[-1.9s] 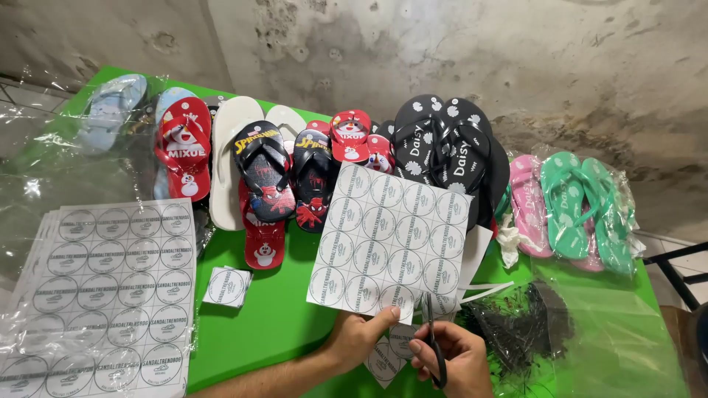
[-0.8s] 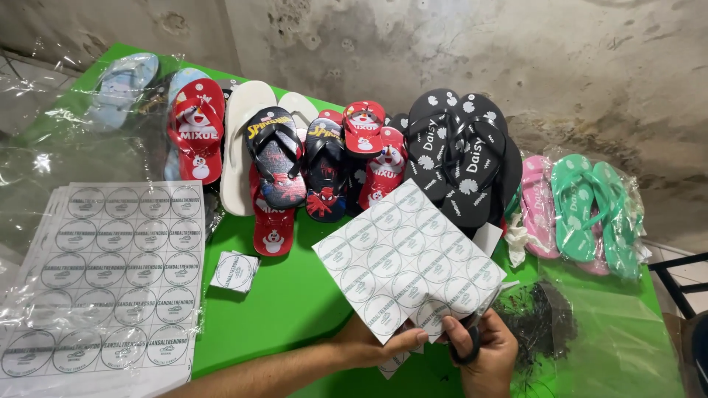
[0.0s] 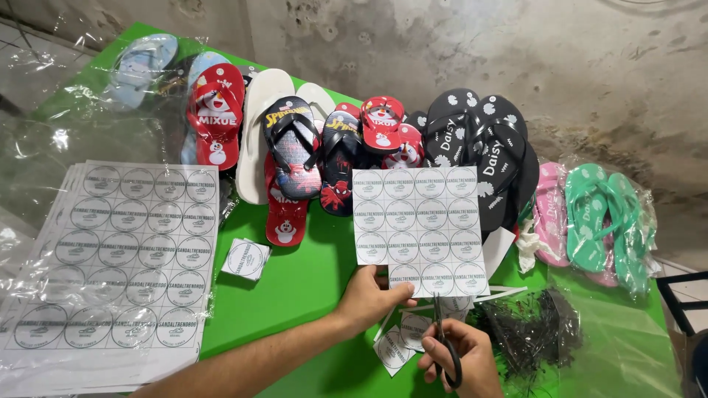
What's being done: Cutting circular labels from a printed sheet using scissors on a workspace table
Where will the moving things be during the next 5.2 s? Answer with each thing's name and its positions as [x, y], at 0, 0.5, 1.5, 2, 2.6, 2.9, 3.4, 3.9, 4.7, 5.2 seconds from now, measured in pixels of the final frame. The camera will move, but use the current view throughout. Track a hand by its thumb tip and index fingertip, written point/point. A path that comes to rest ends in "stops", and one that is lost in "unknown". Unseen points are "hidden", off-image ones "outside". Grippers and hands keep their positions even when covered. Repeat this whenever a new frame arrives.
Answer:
left hand: [413, 286]/[411, 276] [417, 291]/[412, 287] [420, 295]/[408, 301] [420, 294]/[417, 300] [420, 300]/[413, 310] [420, 300]/[408, 312] [420, 302]/[408, 312] [420, 302]/[410, 313] stops

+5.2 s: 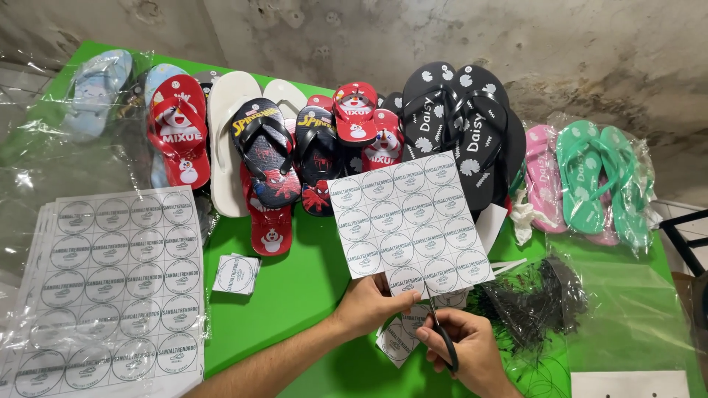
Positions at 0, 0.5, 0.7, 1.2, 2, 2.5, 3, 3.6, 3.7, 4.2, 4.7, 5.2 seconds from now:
left hand: [419, 295]/[407, 309] [418, 295]/[407, 306] [417, 295]/[405, 309] [414, 290]/[410, 287] [415, 293]/[412, 289] [414, 290]/[410, 287] [416, 292]/[414, 280] [418, 294]/[417, 281] [419, 296]/[415, 285] stops

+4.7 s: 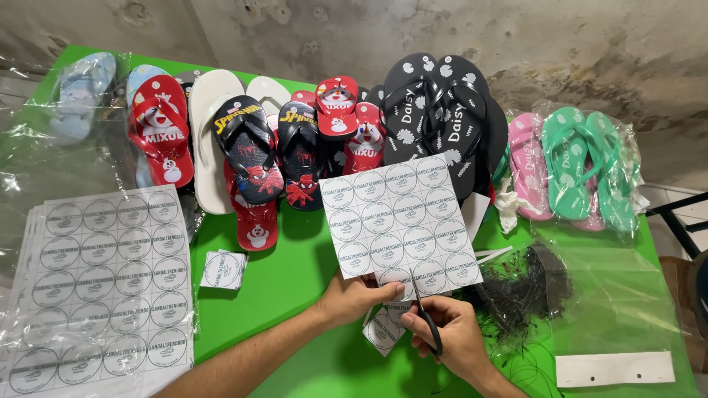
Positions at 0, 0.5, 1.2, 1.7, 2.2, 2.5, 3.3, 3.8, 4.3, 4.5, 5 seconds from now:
white sheet of circular labels: [399, 227] [400, 227] [401, 228] [402, 228] [401, 229] [401, 229] [407, 229] [411, 228] [405, 209] [399, 202] [415, 231]
black-handled scissors: [421, 312] [422, 311] [422, 310] [422, 310] [423, 310] [423, 310] [423, 310] [434, 314] [438, 316] [437, 310] [481, 293]
left hand: [401, 287]/[400, 279] [402, 288]/[400, 278] [403, 288]/[401, 282] [403, 289]/[401, 285] [403, 289]/[397, 288] [404, 289]/[399, 286] [401, 291]/[400, 277] [367, 245]/[382, 241] [383, 264]/[383, 232] [385, 259]/[382, 236] [401, 282]/[414, 272]
right hand: [403, 316]/[407, 319] [404, 317]/[406, 317] [404, 316]/[406, 316] [404, 317]/[407, 319] [404, 317]/[407, 316] [404, 317]/[407, 317] [404, 317]/[408, 320] [415, 317]/[415, 317] [415, 314]/[419, 315] [414, 310]/[417, 300] [465, 282]/[473, 290]

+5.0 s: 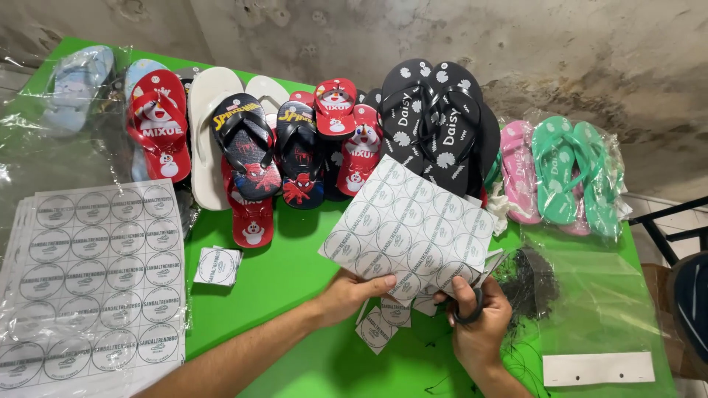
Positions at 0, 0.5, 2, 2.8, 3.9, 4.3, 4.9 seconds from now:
white sheet of circular labels: [410, 230] [407, 240] [399, 217] [399, 219] stops
black-handled scissors: [473, 292] [477, 282] [447, 302] stops
left hand: [396, 279]/[408, 271] [341, 233]/[385, 242] [367, 245]/[377, 232] stops
right hand: [458, 281]/[465, 289] [460, 281]/[465, 278] [423, 297]/[424, 295] [424, 297]/[425, 295] [432, 301]/[427, 293] stops

